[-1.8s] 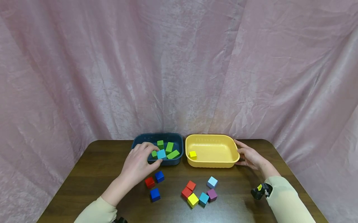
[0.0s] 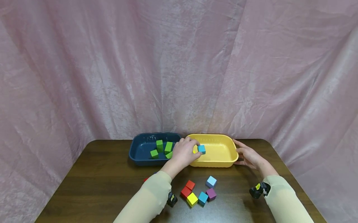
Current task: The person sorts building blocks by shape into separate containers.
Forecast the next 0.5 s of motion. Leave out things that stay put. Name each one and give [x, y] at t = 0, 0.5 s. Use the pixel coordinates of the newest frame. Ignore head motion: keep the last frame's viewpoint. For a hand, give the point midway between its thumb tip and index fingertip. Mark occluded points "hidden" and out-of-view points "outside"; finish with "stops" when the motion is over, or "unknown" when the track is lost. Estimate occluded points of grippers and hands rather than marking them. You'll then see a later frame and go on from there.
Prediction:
teal cube block: [201, 149] [204, 159]

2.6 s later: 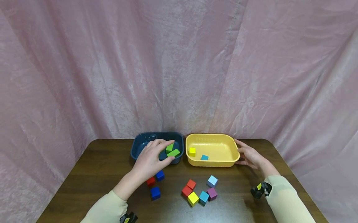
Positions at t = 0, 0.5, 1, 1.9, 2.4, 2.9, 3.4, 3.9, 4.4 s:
red cube block: [150, 181] [150, 181] [150, 181] [150, 181] [150, 180] [149, 180] [147, 178] [148, 175] [150, 171]
left hand: [173, 149] [161, 157] [151, 165] [147, 178] [148, 181] [147, 182] [145, 179] [146, 177] [148, 173]

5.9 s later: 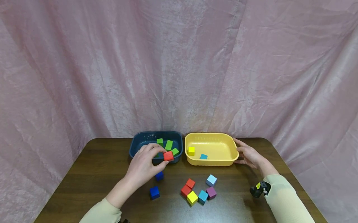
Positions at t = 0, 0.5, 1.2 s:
red cube block: [168, 156] [178, 151] [188, 146]
left hand: [165, 157] [174, 152] [185, 146]

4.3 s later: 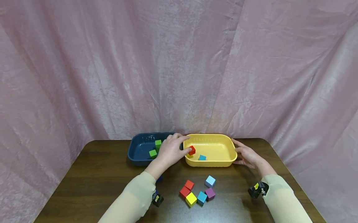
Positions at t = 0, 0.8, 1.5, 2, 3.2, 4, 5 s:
left hand: [189, 143] [184, 144] [173, 149] [164, 156] [151, 178] [152, 192] [152, 196]

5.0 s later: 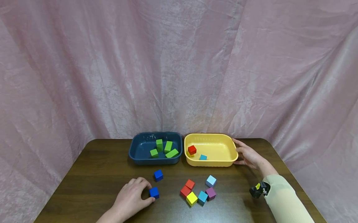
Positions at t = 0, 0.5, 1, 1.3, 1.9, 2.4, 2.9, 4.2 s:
dark blue cube block: [154, 193] [153, 193] [153, 185] [155, 178] [162, 165] [175, 155] [182, 151] [195, 144]
left hand: [152, 195] [151, 194] [152, 187] [152, 180] [160, 167] [172, 156] [180, 152] [192, 144]

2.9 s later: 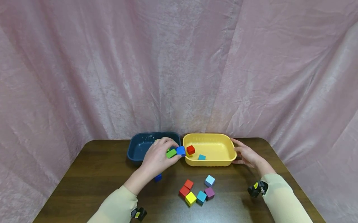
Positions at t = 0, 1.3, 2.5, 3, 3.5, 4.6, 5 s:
dark blue cube block: [181, 151] [194, 144] [191, 156] stops
left hand: [178, 152] [191, 144] [188, 142] [187, 141] [187, 141] [173, 149] [168, 153]

